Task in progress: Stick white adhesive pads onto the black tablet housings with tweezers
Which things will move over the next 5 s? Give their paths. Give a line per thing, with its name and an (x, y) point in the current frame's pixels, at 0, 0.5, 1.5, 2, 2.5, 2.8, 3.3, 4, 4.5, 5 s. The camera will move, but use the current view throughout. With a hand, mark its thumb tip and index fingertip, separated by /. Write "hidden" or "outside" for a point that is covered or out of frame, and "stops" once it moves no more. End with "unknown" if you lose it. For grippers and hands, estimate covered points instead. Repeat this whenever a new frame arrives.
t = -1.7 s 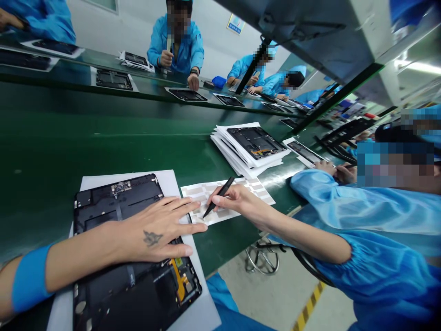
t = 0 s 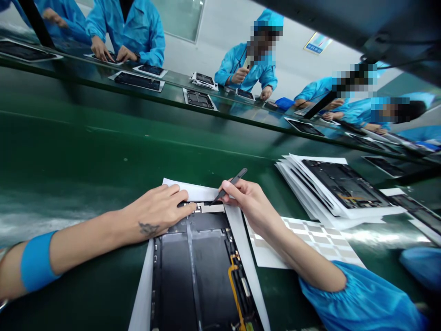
black tweezers: (231, 185) (230, 184) (231, 193) (225, 209) (245, 192) (245, 192) (245, 193) (256, 190) (199, 207) (212, 207)
left hand: (176, 208)/(190, 207) (177, 208)/(190, 208) (174, 208)/(195, 206) (175, 208)/(194, 206) (181, 209)/(199, 206) (181, 209)/(200, 206) (179, 208)/(200, 206) (187, 211)/(210, 207) (176, 209)/(190, 209) (175, 212)/(188, 213)
right hand: (221, 181)/(227, 199) (219, 181)/(226, 199) (220, 190)/(217, 199) (212, 208)/(206, 210) (233, 189)/(229, 198) (235, 187)/(233, 198) (235, 189)/(231, 198) (244, 186)/(237, 192) (206, 206)/(206, 214) (220, 207)/(218, 211)

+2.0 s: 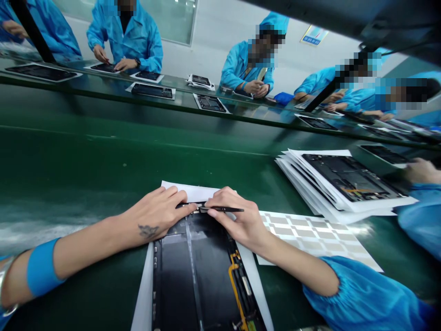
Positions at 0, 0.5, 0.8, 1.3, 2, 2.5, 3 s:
black tweezers: (222, 209) (242, 191) (243, 191) (242, 191) (252, 188) (198, 208) (212, 207)
left hand: (174, 210)/(193, 207) (180, 211)/(198, 207) (180, 211)/(199, 207) (178, 210)/(199, 207) (186, 212)/(209, 207) (176, 211)/(190, 211) (174, 214)/(188, 215)
right hand: (209, 209)/(204, 211) (230, 188)/(228, 197) (232, 187)/(231, 197) (232, 189)/(230, 197) (240, 185)/(234, 191) (205, 207)/(205, 215) (219, 207)/(218, 211)

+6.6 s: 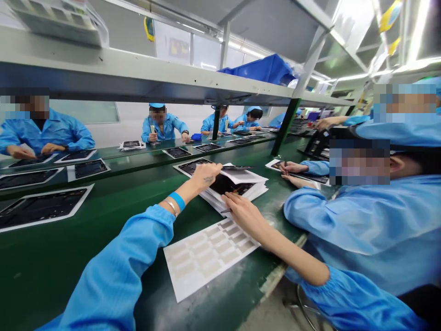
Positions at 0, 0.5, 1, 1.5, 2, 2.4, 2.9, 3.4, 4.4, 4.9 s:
black tweezers: hidden (236, 209) (196, 242) (192, 243) (188, 241) (186, 243) (180, 223) (132, 237) stops
black tablet housing on white liner: (236, 175) (87, 252) (102, 305) outside stops
left hand: (215, 174)/(215, 172) (67, 318)/(89, 303) unknown
right hand: (230, 205)/(219, 199) (224, 208)/(214, 210) (185, 246)/(189, 246) (181, 247)/(188, 254) (178, 245)/(188, 253) (175, 247)/(186, 254) (173, 222)/(179, 226) (116, 240)/(135, 246) (117, 241)/(140, 248) (117, 244)/(138, 247)

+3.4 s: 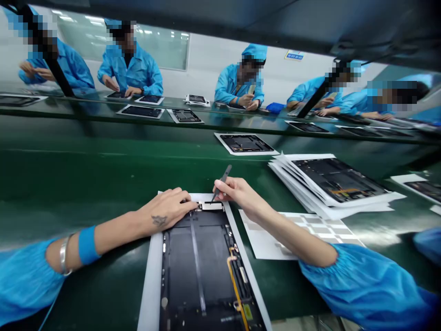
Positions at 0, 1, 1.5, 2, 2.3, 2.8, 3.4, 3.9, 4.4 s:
black tweezers: (221, 184) (218, 183) (219, 183) (224, 187) (221, 195) (218, 201) (238, 193) (240, 193) (241, 187)
left hand: (188, 208)/(196, 208) (189, 207)/(196, 209) (187, 207)/(198, 208) (187, 206)/(200, 208) (189, 208)/(199, 207) (190, 207)/(200, 207) (191, 208)/(205, 207) (190, 208)/(205, 207) (194, 209)/(209, 206)
right hand: (211, 181)/(216, 192) (209, 182)/(220, 195) (206, 184)/(218, 194) (214, 184)/(219, 196) (209, 195)/(209, 205) (209, 201)/(205, 206) (229, 189)/(230, 199) (230, 191)/(230, 200) (231, 186)/(228, 193)

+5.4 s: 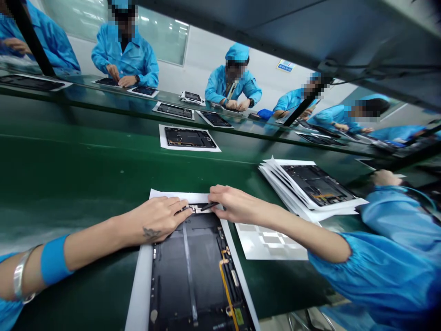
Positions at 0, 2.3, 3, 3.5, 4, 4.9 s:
black tweezers: (209, 206) (240, 195) (239, 196) (341, 209) (276, 217) (267, 209)
black tablet housing on white liner: (196, 267) (89, 117) (75, 122) stops
black tablet housing on white liner: (189, 138) (189, 138) (162, 131) (171, 191) (182, 275) (182, 275)
left hand: (175, 218)/(190, 212) (85, 109)/(78, 103) (142, 118)/(135, 114) unknown
right hand: (214, 209)/(212, 213) (226, 186)/(221, 196) (228, 189)/(218, 187) (370, 184)/(304, 192) (271, 216)/(261, 216) (257, 210)/(257, 216)

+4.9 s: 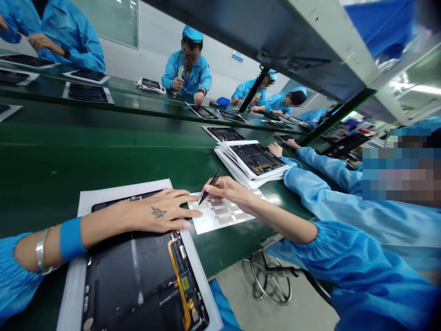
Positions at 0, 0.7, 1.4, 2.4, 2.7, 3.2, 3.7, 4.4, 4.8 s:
black tweezers: (210, 187) (187, 168) (159, 173) (158, 173) (158, 174) (158, 174) (159, 181) (157, 188) (156, 190)
black tablet housing on white liner: (141, 265) (147, 260) (142, 254) stops
left hand: (189, 225)/(202, 217) (129, 194)/(135, 196) (130, 207)/(139, 206) (129, 207)/(138, 207) (127, 206)/(142, 203) (129, 206)/(140, 204) (126, 207)/(141, 203) stops
right hand: (200, 190)/(205, 195) (177, 169)/(178, 176) (147, 171)/(160, 182) (145, 172)/(159, 182) (146, 172)/(159, 182) (144, 172)/(157, 183) (150, 181)/(153, 190) (144, 191)/(144, 197) (143, 194)/(143, 199)

